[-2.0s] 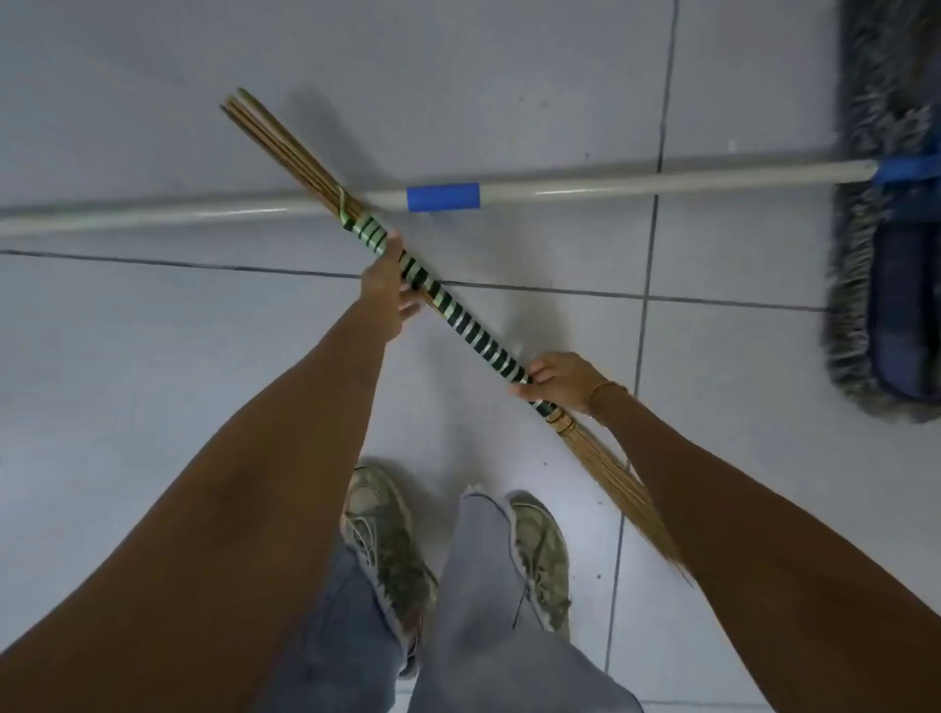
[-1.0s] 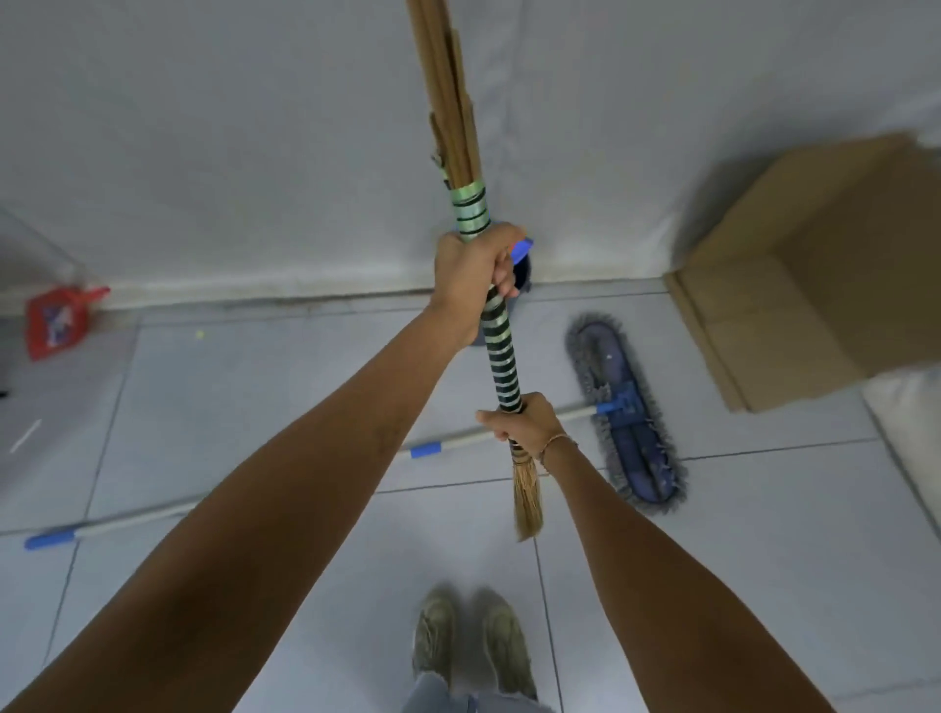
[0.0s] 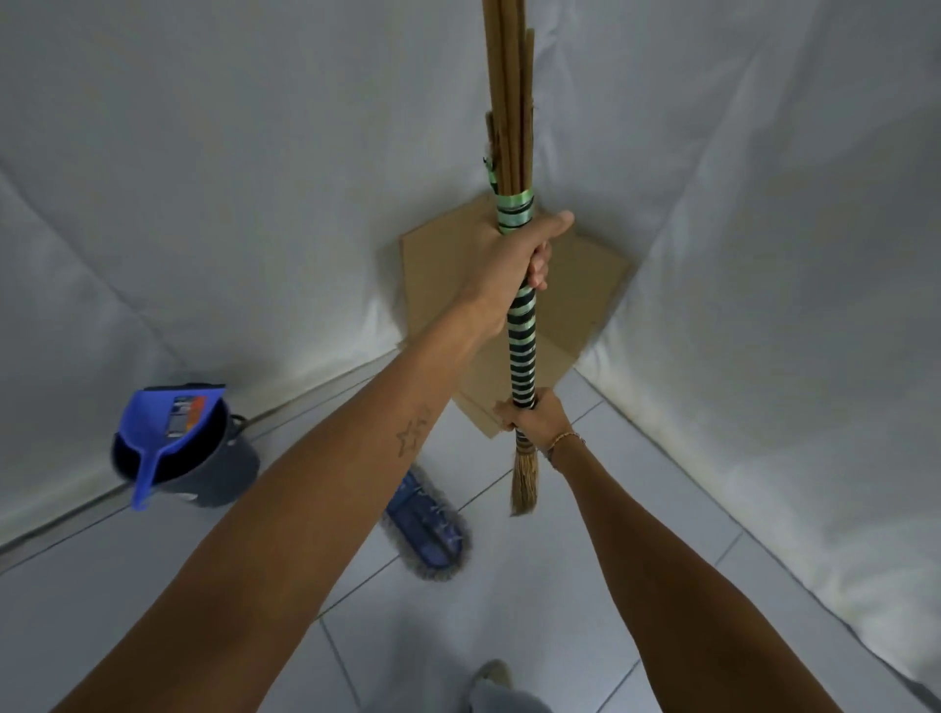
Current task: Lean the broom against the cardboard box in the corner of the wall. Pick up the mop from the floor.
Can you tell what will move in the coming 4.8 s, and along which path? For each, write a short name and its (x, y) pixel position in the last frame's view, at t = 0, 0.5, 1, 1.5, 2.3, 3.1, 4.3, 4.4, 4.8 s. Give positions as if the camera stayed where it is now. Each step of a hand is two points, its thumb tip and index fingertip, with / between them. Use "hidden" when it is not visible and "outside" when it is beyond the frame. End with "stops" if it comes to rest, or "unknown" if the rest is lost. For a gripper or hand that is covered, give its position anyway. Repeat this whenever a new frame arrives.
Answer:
straw broom with green and black striped handle: (522, 338) (579, 230) (570, 132) (553, 122) (494, 213) (487, 307) stops
left hand: (566, 228)/(545, 253) (627, 133)/(611, 147) (603, 31)/(591, 44) (581, 44)/(568, 52) (498, 175)/(493, 172) (473, 208)/(467, 202) (356, 561)/(303, 593) (322, 606)/(268, 644) outside
right hand: (490, 404)/(504, 416) (540, 287)/(559, 295) (541, 188)/(557, 189) (528, 174)/(540, 175) (489, 246)/(492, 250) (489, 228)/(489, 226) (351, 499)/(350, 494) (323, 536)/(327, 528) (141, 608)/(187, 593)

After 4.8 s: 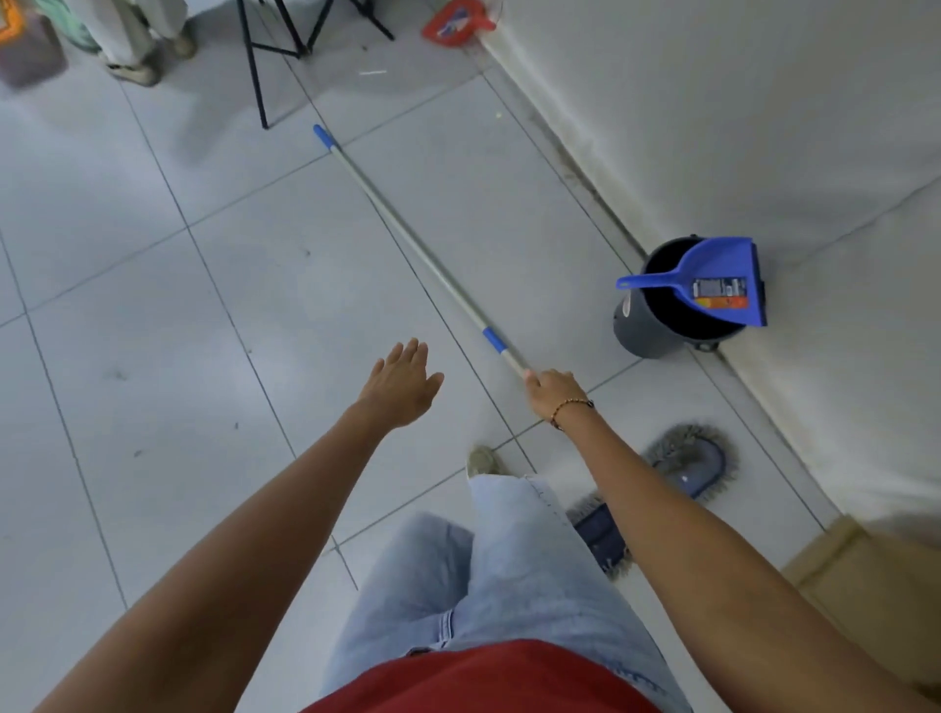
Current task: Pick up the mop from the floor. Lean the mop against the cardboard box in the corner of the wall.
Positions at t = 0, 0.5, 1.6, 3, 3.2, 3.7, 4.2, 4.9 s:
flat blue mop with white pole: (494, 340) (494, 340) (495, 337) (839, 379) outside outside outside outside
left hand: (437, 375)/(419, 343) (407, 219)/(406, 204) (447, 258)/(445, 260) unknown
right hand: (531, 370)/(540, 393) (496, 259)/(498, 283) (484, 341)/(498, 351) (789, 359)/(780, 377) (934, 491)/(924, 512) outside outside outside

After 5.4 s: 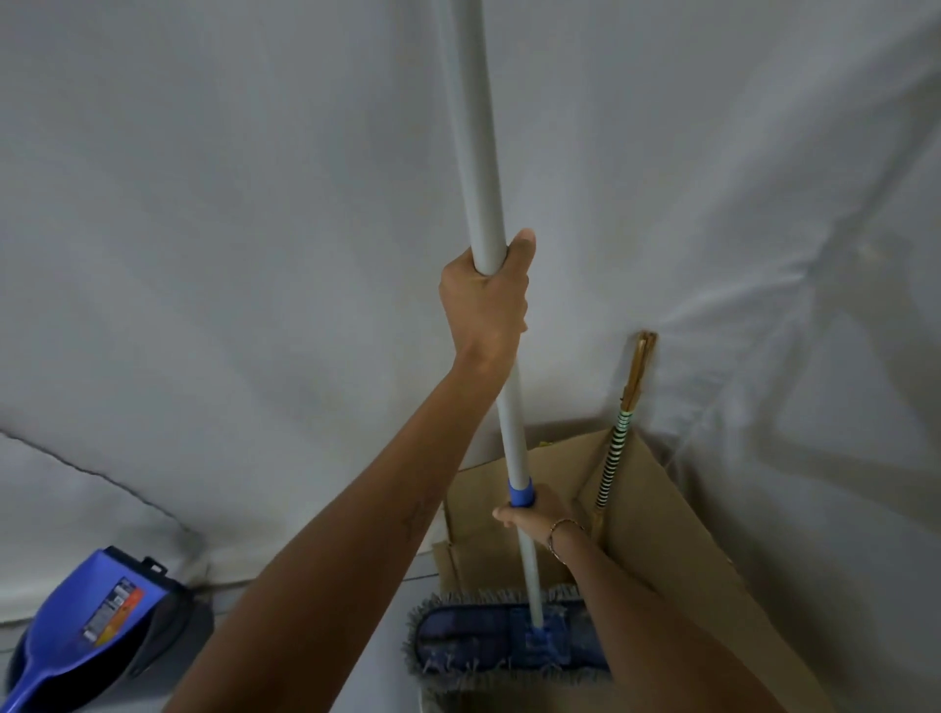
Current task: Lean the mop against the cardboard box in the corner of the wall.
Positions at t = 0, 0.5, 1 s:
flat blue mop with white pole: (522, 495) (499, 444) (496, 429)
left hand: (524, 236)/(516, 269) (503, 253)/(500, 277) (504, 263)/(501, 287)
right hand: (494, 511)/(506, 516) (484, 475)/(497, 474) (484, 461)/(499, 461)

